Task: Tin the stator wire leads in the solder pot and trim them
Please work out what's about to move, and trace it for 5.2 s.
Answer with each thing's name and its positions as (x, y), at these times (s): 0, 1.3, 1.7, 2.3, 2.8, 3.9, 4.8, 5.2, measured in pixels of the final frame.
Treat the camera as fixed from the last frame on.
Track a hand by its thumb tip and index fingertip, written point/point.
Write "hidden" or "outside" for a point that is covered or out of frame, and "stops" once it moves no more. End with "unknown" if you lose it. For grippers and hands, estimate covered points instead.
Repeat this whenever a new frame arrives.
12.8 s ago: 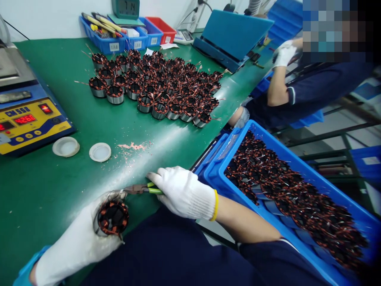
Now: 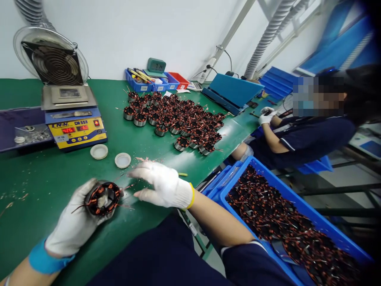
copper-wound stator: (103, 199) (117, 199) (118, 196) (104, 190) (90, 184) (114, 198) (116, 201) (109, 199)
right hand: (134, 195)/(130, 176) (138, 185)/(143, 188) (147, 195)/(151, 201) (122, 213)/(123, 189) (118, 193)/(121, 168) (127, 181)/(129, 180) (134, 186)/(134, 187) (141, 191)/(142, 194)

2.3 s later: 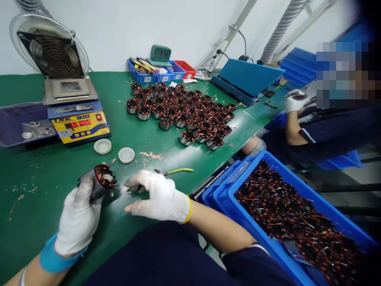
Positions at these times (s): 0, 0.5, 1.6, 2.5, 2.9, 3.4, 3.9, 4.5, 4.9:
copper-wound stator: (106, 185) (92, 179) (115, 194) (117, 197) (111, 195) (106, 193) (135, 208) (143, 201) (144, 197)
right hand: (125, 209)/(126, 184) (119, 189)/(121, 164) (128, 176)/(130, 175) (135, 183)/(135, 183) (142, 188)/(144, 190) (120, 218)/(120, 171) (138, 230)/(125, 197) (145, 225)/(133, 187) (146, 220)/(136, 183)

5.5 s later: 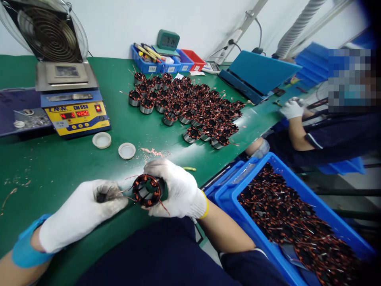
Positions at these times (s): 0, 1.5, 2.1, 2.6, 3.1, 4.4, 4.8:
copper-wound stator: (148, 190) (137, 137) hidden hidden (59, 33) (115, 177) (118, 185)
green-handled wire cutters: (189, 168) (189, 168) (189, 168) (189, 168) (189, 168) (189, 168) (171, 179)
left hand: (127, 203)/(115, 209) (133, 199)/(133, 201) (132, 199)/(134, 200) (129, 197)/(132, 199) (130, 195)/(132, 197) (112, 182)/(120, 167) (132, 189)/(119, 171)
right hand: (145, 219)/(142, 176) (136, 147)/(132, 129) (125, 121)/(132, 123) unknown

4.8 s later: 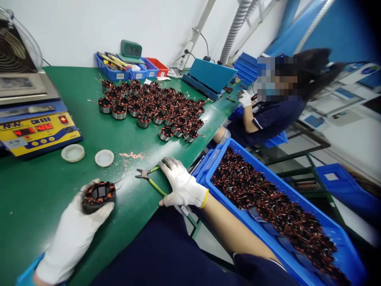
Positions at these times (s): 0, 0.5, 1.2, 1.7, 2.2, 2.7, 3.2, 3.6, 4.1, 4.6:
copper-wound stator: (99, 197) (100, 200) (102, 204) (103, 205) (104, 205) (104, 205) (105, 204) (101, 207) (94, 227) (97, 234)
green-handled wire cutters: (152, 178) (151, 172) (143, 191) (144, 193) (144, 193) (144, 193) (144, 194) (147, 185) (138, 192) (140, 194)
left hand: (113, 197)/(99, 183) (114, 201)/(97, 186) (114, 204)/(99, 188) (115, 206)/(101, 188) (114, 204)/(103, 188) (113, 205)/(102, 189) (114, 203)/(103, 188) (98, 210)/(109, 191) (80, 219)/(111, 202) (83, 228)/(107, 210)
right hand: (159, 204)/(158, 162) (162, 177)/(160, 171) (154, 211)/(135, 199) (150, 213)/(137, 195) (149, 212)/(138, 194) (150, 212)/(138, 195) (148, 209)/(138, 194) (154, 201)/(139, 193) (150, 209)/(129, 198) (152, 209)/(131, 191)

